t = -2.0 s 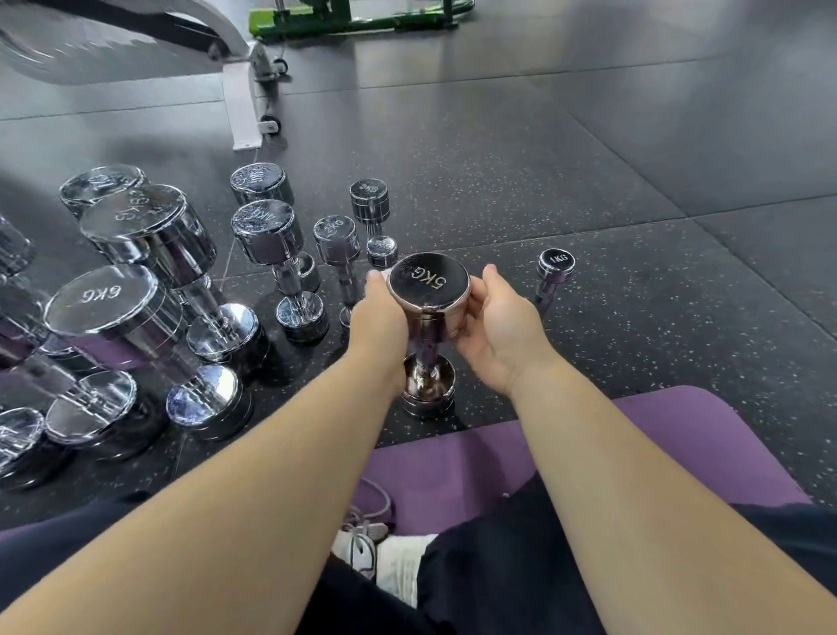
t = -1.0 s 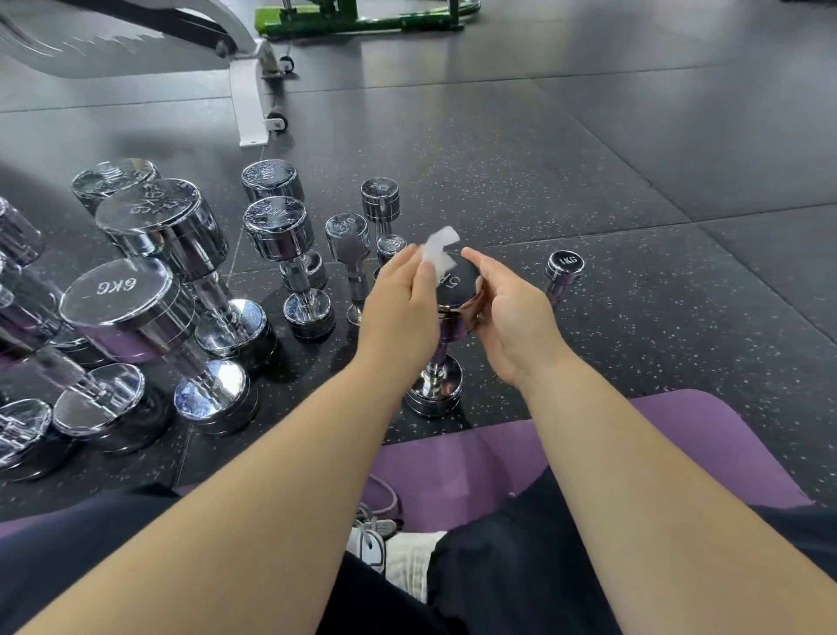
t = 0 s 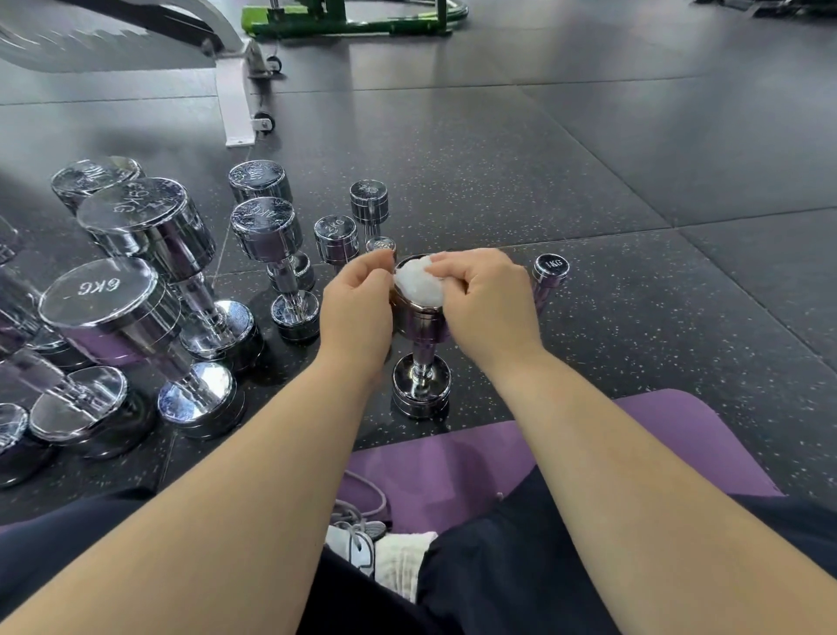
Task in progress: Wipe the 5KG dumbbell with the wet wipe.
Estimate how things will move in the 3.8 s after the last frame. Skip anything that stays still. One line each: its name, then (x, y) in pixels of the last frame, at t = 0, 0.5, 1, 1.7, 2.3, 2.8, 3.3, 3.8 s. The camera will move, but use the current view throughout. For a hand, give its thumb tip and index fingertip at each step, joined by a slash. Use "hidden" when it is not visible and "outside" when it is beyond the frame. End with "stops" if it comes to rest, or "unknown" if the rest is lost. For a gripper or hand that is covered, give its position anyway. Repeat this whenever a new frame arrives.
white wet wipe: (420, 281) (410, 265) (467, 279) (462, 282) (462, 326) (461, 329) (443, 350) (428, 307)
left hand: (386, 284)/(399, 253) (397, 276)/(391, 268) (396, 279)/(404, 262) (394, 276)/(404, 261) (396, 274)/(406, 261) (396, 271)/(402, 263) (444, 369)/(441, 363) (411, 317)/(406, 311)
right hand: (451, 273)/(426, 265) (412, 257)/(413, 260) (460, 290)/(441, 259) (468, 288)/(443, 286) (468, 295)/(468, 312) (466, 319)/(468, 316) (450, 323)/(460, 312) (439, 327)/(444, 324)

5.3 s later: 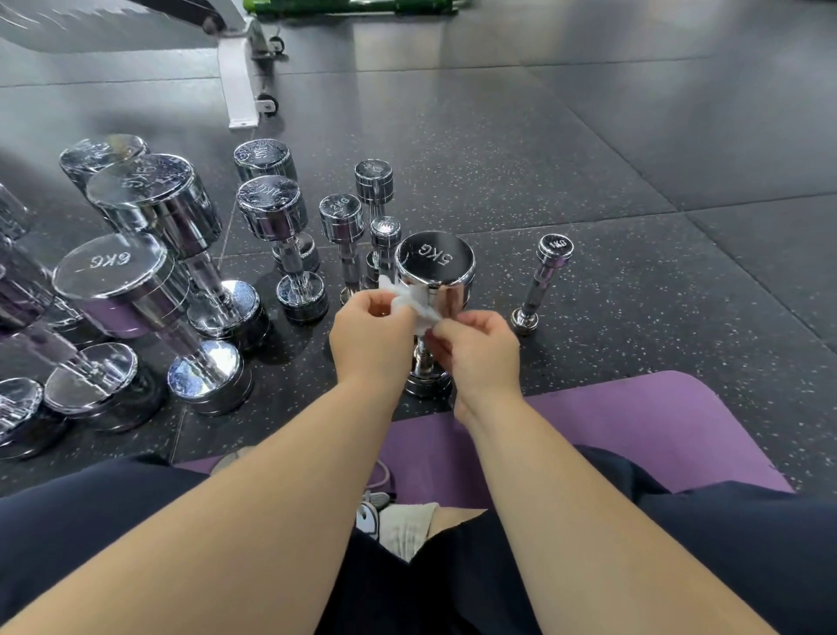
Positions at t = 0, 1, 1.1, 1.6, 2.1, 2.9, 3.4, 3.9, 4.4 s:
white wet wipe: (413, 305) (395, 307) (409, 326) (460, 311) (470, 307) (436, 328) (403, 325) (466, 308) (474, 306)
left hand: (400, 300)/(406, 294) (388, 304)/(404, 304) (394, 315)/(399, 316) (396, 298)/(397, 288) (394, 293)/(398, 279) (397, 290)/(419, 290) (397, 250)/(416, 254) (395, 267)/(408, 273) (443, 243)/(444, 266)
right hand: (428, 324)/(447, 317) (449, 324)/(439, 317) (427, 333)/(417, 321) (465, 275)/(456, 270) (469, 298)/(454, 283) (464, 312)/(456, 307) (489, 234)/(423, 261) (464, 288)/(453, 293) (449, 250)/(448, 271)

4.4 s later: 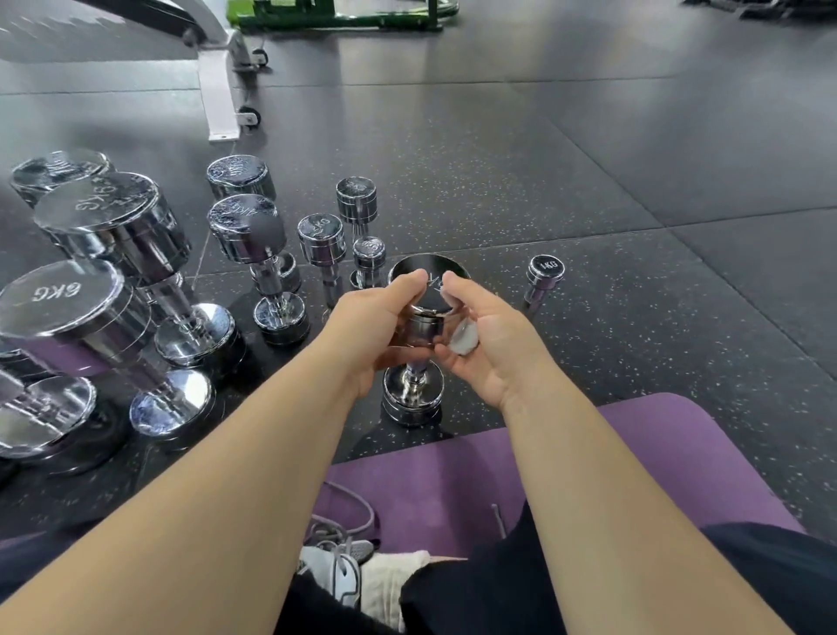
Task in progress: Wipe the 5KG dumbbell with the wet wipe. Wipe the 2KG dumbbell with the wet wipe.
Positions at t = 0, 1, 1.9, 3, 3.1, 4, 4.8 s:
white wet wipe: (464, 336) (466, 280) (342, 262) (325, 310) (329, 330) (340, 336) (333, 294)
5KG chrome dumbbell: (421, 343) (464, 269) stops
2KG chrome dumbbell: (330, 268) (330, 268) (327, 275) (332, 375) (332, 376) (335, 374) (344, 373)
left hand: (430, 270)/(431, 293) (450, 264)/(465, 261) (312, 228)/(331, 247) (321, 320)/(349, 322) (304, 323)/(348, 320) (319, 345)/(321, 313) (318, 294)/(335, 330)
right hand: (436, 276)/(435, 300) (462, 278)/(455, 266) (357, 244)/(350, 228) (314, 330)/(313, 307) (318, 336)/(317, 306) (341, 293)/(331, 318) (383, 346)/(384, 295)

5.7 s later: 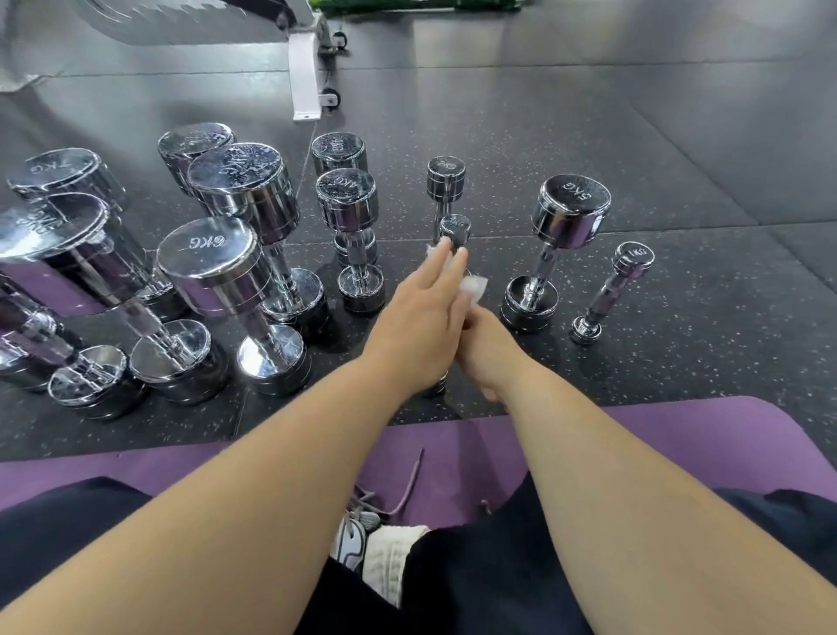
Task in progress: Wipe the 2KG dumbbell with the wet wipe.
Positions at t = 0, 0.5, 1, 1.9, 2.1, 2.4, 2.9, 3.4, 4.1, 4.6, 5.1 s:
white wet wipe: (468, 287) (455, 301) (440, 315) (478, 277) (464, 253) (431, 258) (462, 272) (457, 327) (459, 324) (444, 347) (428, 337)
2KG chrome dumbbell: (438, 334) (442, 327) (432, 334) (434, 334) (429, 331) (432, 328) (431, 328) (430, 329) (430, 330) (425, 331) (421, 321)
left hand: (461, 287)/(461, 247) (441, 293)/(452, 274) (416, 325)/(402, 256) (463, 279)/(449, 293) (446, 257)/(447, 281) (436, 281)/(445, 237) (466, 309)/(429, 225) (455, 318)/(439, 262) (416, 297)/(436, 274) (446, 295)/(432, 253) (393, 251)/(415, 276)
right hand: (446, 329)/(428, 328) (447, 322)/(432, 315) (409, 329)/(430, 293) (479, 291)/(455, 301) (463, 308)/(441, 294) (454, 265)/(453, 241) (477, 261)/(479, 244) (455, 296)/(445, 309) (455, 314)/(443, 308) (439, 340)/(414, 322) (429, 318)/(423, 307)

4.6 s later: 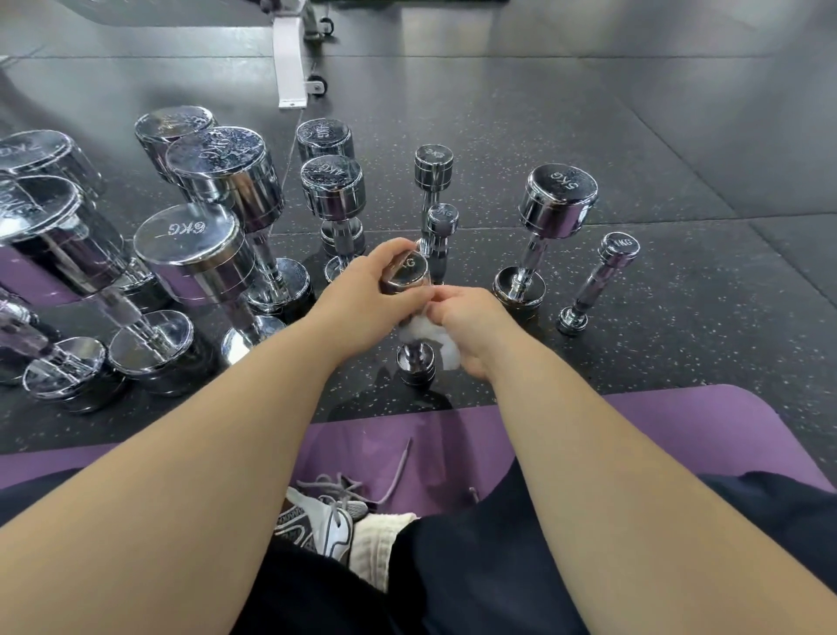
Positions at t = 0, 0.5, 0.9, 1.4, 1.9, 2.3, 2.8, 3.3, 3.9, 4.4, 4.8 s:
white wet wipe: (432, 336) (415, 327) (413, 334) (398, 305) (408, 311) (399, 310) (389, 309) (381, 308) (432, 362) (467, 356) (478, 325)
2KG chrome dumbbell: (412, 321) (409, 310) (404, 315) (417, 312) (418, 320) (419, 317) (421, 316) (386, 289) (425, 338) (423, 348) (431, 338)
left hand: (434, 284)/(420, 241) (379, 239)/(402, 265) (380, 268)/(402, 295) (388, 290)/(391, 278) (385, 296)/(400, 302) (401, 277)/(414, 242) (448, 271)/(419, 238) (390, 228)/(363, 233) (377, 303)/(388, 326) (450, 361)/(454, 354) (463, 343)/(460, 342)
right hand: (426, 330)/(402, 311) (417, 308)/(410, 296) (416, 316)/(399, 306) (442, 289)/(432, 280) (458, 309)/(436, 291) (407, 322)/(402, 301) (425, 331)/(416, 327) (396, 320)/(393, 306) (466, 348)/(446, 335) (471, 375)/(472, 333) (491, 352)/(499, 331)

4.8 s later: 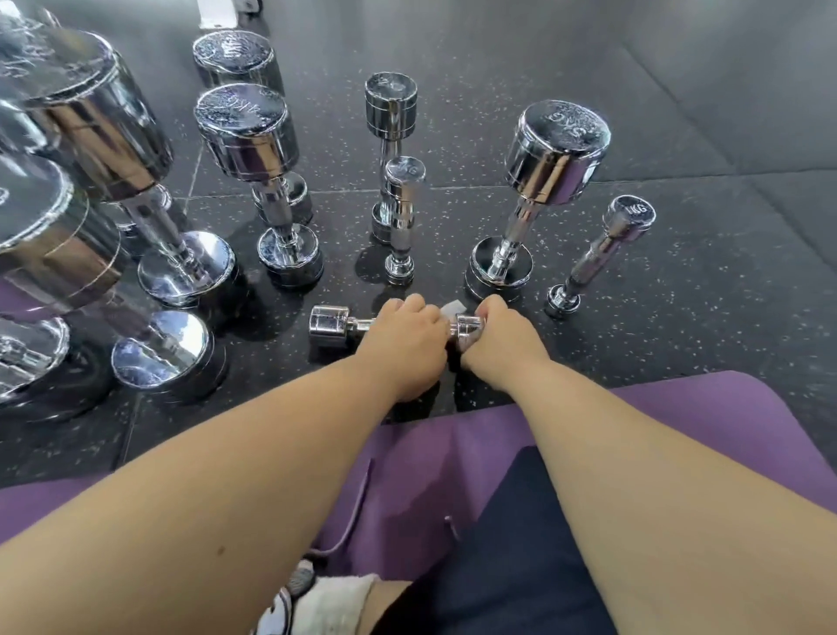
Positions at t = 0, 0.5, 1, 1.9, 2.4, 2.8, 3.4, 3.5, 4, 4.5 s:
white wet wipe: (452, 312) (425, 324) (397, 336) (408, 321) (422, 301) (417, 321) (466, 335) (467, 343) (412, 241) (436, 227)
2KG chrome dumbbell: (396, 329) (391, 331) (387, 333) (384, 307) (383, 309) (384, 318) (377, 346) (376, 348) (430, 299) (441, 288)
left hand: (435, 336)/(432, 332) (452, 348)/(440, 334) (385, 345)/(390, 330) (396, 316)/(407, 295) (398, 321)/(398, 315) (418, 290)/(413, 289) (437, 360)/(441, 326) (443, 366)/(443, 328) (460, 296)/(423, 261) (443, 242)/(442, 189)
right hand: (469, 344)/(478, 319) (458, 365)/(458, 334) (454, 371)/(457, 312) (439, 299)/(458, 283) (446, 300)/(458, 285) (476, 294)/(464, 295) (479, 333)/(477, 340) (472, 351)/(460, 372) (422, 228)/(401, 236) (449, 214)/(422, 190)

